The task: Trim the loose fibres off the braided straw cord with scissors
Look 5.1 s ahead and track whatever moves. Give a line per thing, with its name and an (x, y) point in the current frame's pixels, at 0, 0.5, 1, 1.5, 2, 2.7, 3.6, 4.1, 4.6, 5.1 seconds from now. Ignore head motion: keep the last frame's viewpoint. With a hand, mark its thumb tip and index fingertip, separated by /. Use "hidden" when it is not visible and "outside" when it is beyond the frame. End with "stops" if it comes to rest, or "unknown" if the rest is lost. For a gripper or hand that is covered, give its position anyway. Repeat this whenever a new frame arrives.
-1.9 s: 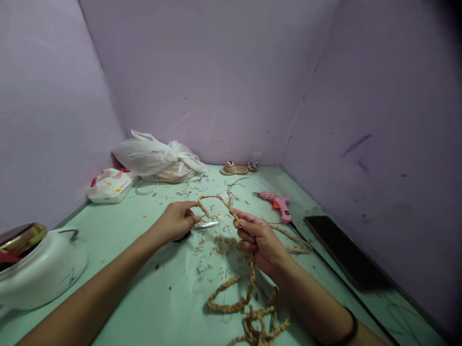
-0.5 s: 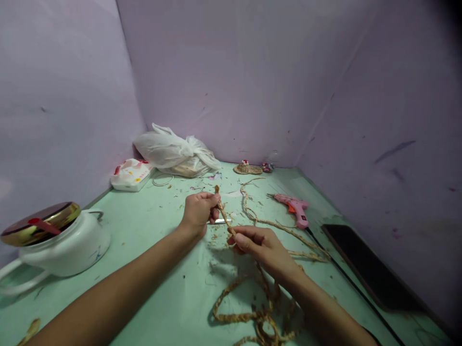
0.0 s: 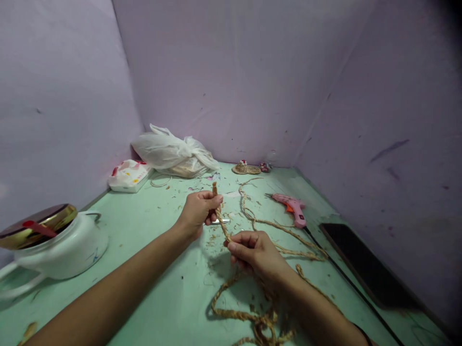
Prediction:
braided straw cord: (226, 235) (226, 230) (222, 233) (266, 272) (267, 271) (270, 271) (270, 273) (271, 276) (268, 273) (267, 273)
black-handled scissors: (217, 222) (217, 222) (217, 222) (217, 222) (202, 222) (197, 190) (232, 226) (231, 227) (225, 209) (227, 219)
left hand: (225, 195)/(220, 202) (210, 190)/(209, 197) (200, 182)/(195, 201) (204, 197)/(202, 199) (188, 226)/(197, 221) (194, 198)/(193, 190) (212, 240)/(228, 223) (209, 239)/(228, 228) (212, 223)/(220, 224) (215, 231)/(231, 217)
right hand: (224, 244)/(227, 252) (227, 240)/(225, 244) (228, 238)/(221, 246) (245, 219)/(240, 220) (248, 219)/(243, 216) (252, 218)/(247, 213) (247, 230)/(243, 223) (248, 232)/(245, 228) (248, 229)/(248, 225) (246, 222)/(240, 223)

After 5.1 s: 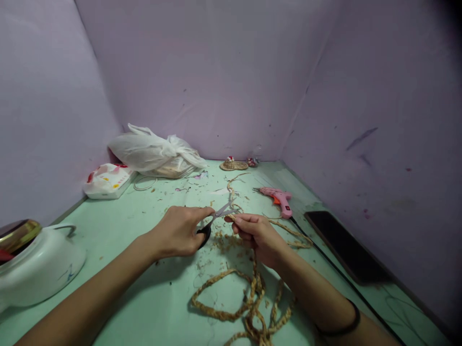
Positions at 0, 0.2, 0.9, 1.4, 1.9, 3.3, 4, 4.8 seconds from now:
black-handled scissors: (213, 218) (214, 218) (216, 220) (217, 220) (219, 223) (218, 218) (222, 221) (221, 223)
left hand: (202, 232)/(218, 215) (200, 233)/(215, 212) (204, 237)/(217, 214) (208, 236)/(214, 216) (214, 239)/(216, 216) (215, 233)/(223, 233) (214, 239)/(220, 212) (210, 242)/(224, 222)
right hand: (232, 219)/(227, 221) (234, 220)/(235, 227) (234, 217)/(232, 225) (233, 216)/(231, 220) (235, 215)/(233, 222) (235, 218)/(233, 214) (236, 218)/(237, 225) (235, 221)/(235, 232)

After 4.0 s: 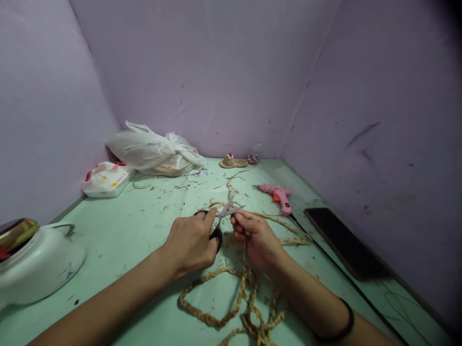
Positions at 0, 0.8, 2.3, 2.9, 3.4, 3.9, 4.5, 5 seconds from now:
braided straw cord: (245, 269) (247, 269) (249, 268) (249, 267) (248, 267) (247, 268) (243, 264) (217, 220)
black-handled scissors: (220, 218) (218, 220) (216, 210) (217, 216) (216, 218) (218, 215) (176, 204) (149, 211)
left hand: (212, 237)/(218, 209) (208, 240)/(222, 219) (203, 228)/(220, 207) (201, 234)/(218, 209) (202, 235)/(220, 222) (203, 232)/(219, 209) (170, 214)/(169, 216) (195, 196)/(200, 195)
right hand: (234, 215)/(235, 223) (233, 218)/(233, 229) (235, 213)/(230, 208) (235, 216)/(231, 211) (234, 215)/(232, 218) (236, 212)/(239, 216) (240, 209)/(240, 207) (221, 226)/(221, 224)

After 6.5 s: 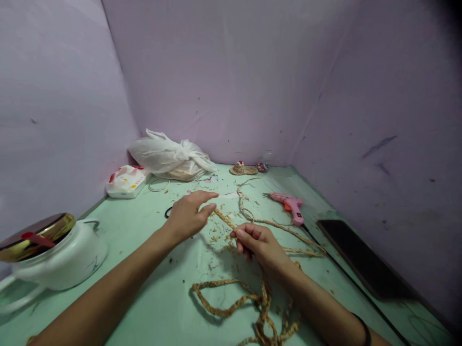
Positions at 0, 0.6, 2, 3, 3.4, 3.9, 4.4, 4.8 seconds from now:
braided straw cord: (231, 225) (230, 223) (249, 269) (235, 263) (223, 242) (222, 241) (224, 237) (235, 261)
left hand: (215, 204)/(219, 196) (209, 216)/(213, 216) (202, 202)/(207, 187) (211, 193)/(213, 198) (207, 189)/(204, 201) (206, 190)/(204, 201) (208, 193)/(208, 201) (213, 197)/(214, 197)
right hand: (234, 228)/(232, 238) (239, 225)/(237, 236) (243, 220)/(239, 229) (232, 242)/(221, 244) (227, 256)/(225, 257) (226, 255)/(225, 257) (230, 244)/(226, 248) (233, 238)/(228, 227)

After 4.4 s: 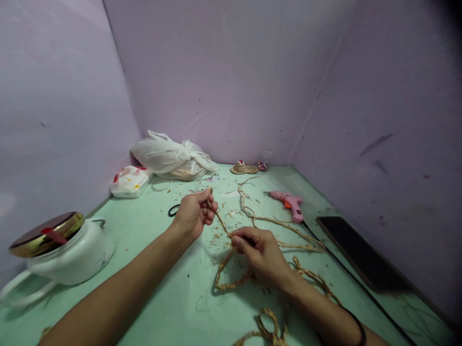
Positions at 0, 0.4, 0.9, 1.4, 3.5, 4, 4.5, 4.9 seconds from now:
braided straw cord: (227, 233) (238, 254) (243, 258) (234, 236) (228, 234) (224, 227) (232, 225) (233, 229)
left hand: (211, 191)/(211, 199) (215, 195)/(216, 195) (240, 220)/(231, 225) (233, 214)/(230, 222) (218, 203)/(217, 205) (205, 195)/(208, 196) (215, 199)/(218, 202) (237, 217)/(226, 227)
right hand: (232, 239)/(229, 244) (235, 233)/(230, 223) (235, 229)/(233, 222) (232, 241)/(230, 242) (230, 245)/(237, 250) (233, 234)/(223, 237) (232, 237)/(228, 242) (233, 232)/(228, 240)

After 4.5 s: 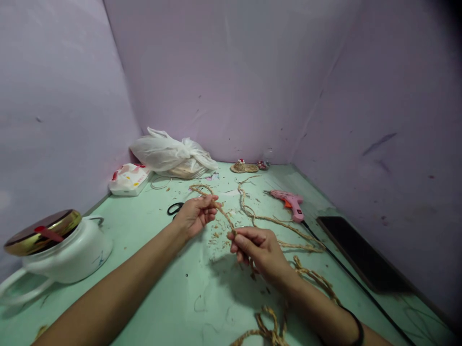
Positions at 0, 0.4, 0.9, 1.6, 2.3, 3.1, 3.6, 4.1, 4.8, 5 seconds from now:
braided straw cord: (231, 225) (232, 229) (234, 230) (242, 220) (245, 218) (237, 206) (237, 208) (237, 209) (247, 214) (243, 215)
black-handled scissors: (176, 208) (176, 208) (176, 208) (187, 204) (170, 188) (231, 216) (229, 220) (227, 222) (160, 195) (169, 190)
left hand: (214, 198)/(217, 201) (237, 216)/(226, 227) (235, 213)/(232, 222) (175, 215)/(178, 209) (170, 195)/(169, 189) (216, 231)/(229, 212) (212, 233)/(229, 216) (210, 233)/(229, 221) (163, 200)/(153, 205) (191, 199)/(179, 213)
right hand: (232, 237)/(227, 242) (233, 232)/(227, 240) (233, 233)/(229, 238) (241, 222)/(241, 223) (245, 219)/(244, 220) (248, 219)/(243, 213) (247, 223)/(242, 218) (246, 222)/(243, 225) (248, 221)/(246, 210) (245, 224)/(242, 211)

